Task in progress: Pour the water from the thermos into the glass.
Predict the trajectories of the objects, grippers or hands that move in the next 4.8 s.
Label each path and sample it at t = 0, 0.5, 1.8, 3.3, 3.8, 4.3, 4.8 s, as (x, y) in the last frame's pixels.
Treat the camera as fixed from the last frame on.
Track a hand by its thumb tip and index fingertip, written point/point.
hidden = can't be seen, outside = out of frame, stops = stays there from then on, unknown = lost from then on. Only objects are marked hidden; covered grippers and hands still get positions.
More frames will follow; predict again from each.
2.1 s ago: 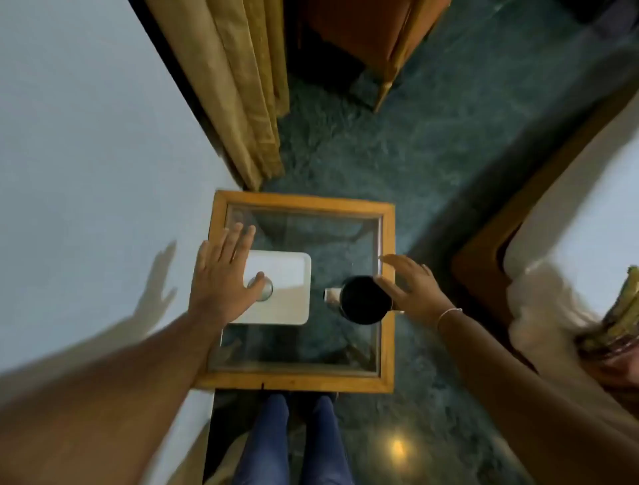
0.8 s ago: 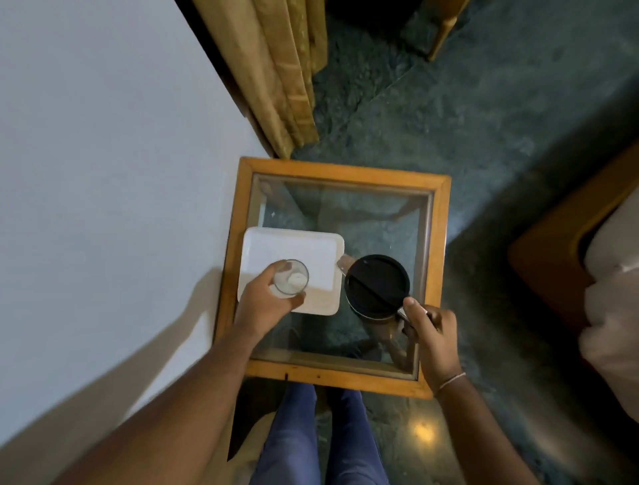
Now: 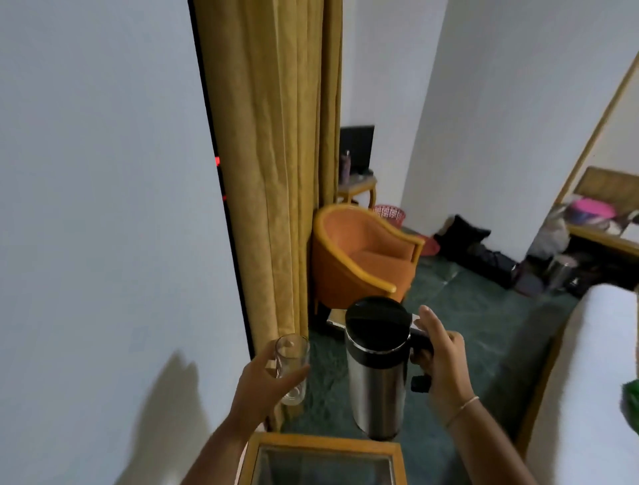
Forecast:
clear drinking glass: (293, 369) (297, 263) (317, 226) (337, 232) (340, 237) (348, 249) (348, 248)
steel thermos with black lid: (377, 366) (439, 219) (457, 121) (482, 101) (485, 107) (485, 122) (488, 117)
left hand: (311, 363)/(292, 340) (329, 257)/(310, 230) (351, 210)/(327, 191) (373, 215)/(347, 197) (378, 226)/(352, 192) (383, 239)/(353, 208) (381, 242)/(354, 210)
right hand: (418, 304)/(410, 346) (456, 57)/(474, 125) outside outside outside (331, 10)/(401, 7) (331, 15)/(390, 31)

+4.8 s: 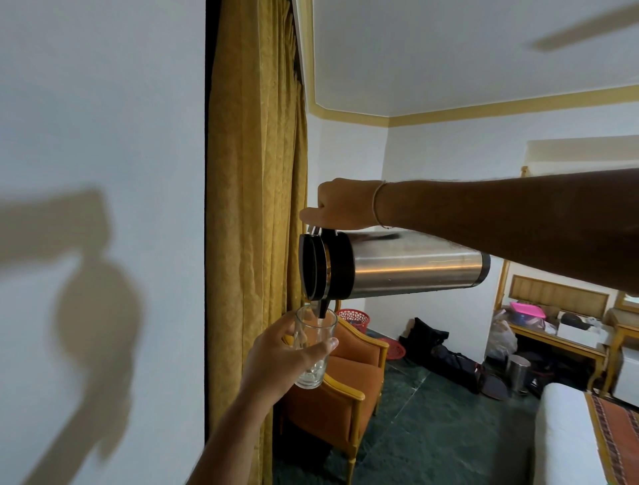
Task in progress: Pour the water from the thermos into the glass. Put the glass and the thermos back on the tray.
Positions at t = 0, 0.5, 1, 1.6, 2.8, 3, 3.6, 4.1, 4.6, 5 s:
clear drinking glass: (313, 346) (313, 354) (314, 360) (314, 364) (322, 375) (322, 376) (313, 383) (300, 412) outside outside
steel thermos with black lid: (392, 263) (389, 263) (391, 266) (391, 265) (402, 278) (402, 279) (398, 317) (386, 393) outside outside
left hand: (335, 342)/(317, 319) (335, 348)/(316, 326) (337, 354)/(318, 328) (336, 362)/(316, 336) (347, 372)/(328, 340) (348, 373)/(330, 342) (337, 380)/(321, 355) (323, 415)/(306, 381) outside outside
right hand: (302, 212)/(334, 220) (299, 211)/(332, 218) (298, 214)/(335, 217) (300, 214)/(331, 220) (308, 224)/(346, 230) (308, 224)/(348, 229) (327, 239)/(363, 253) (405, 289)/(410, 333) outside outside

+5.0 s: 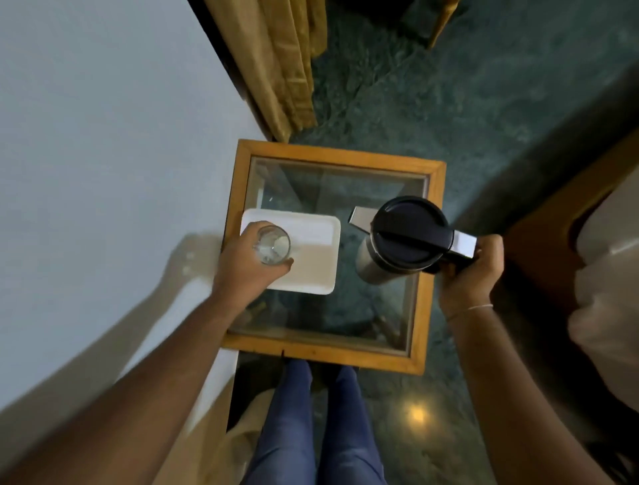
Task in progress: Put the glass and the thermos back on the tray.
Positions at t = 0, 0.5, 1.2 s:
clear drinking glass: (272, 245) (279, 254) (287, 255)
steel thermos with black lid: (402, 240) (393, 246) (395, 272)
left hand: (295, 261)/(274, 225) (296, 264)/(276, 239) (301, 265)/(284, 243)
right hand: (475, 240)/(467, 256) (446, 253)/(442, 264) (441, 267)/(432, 272)

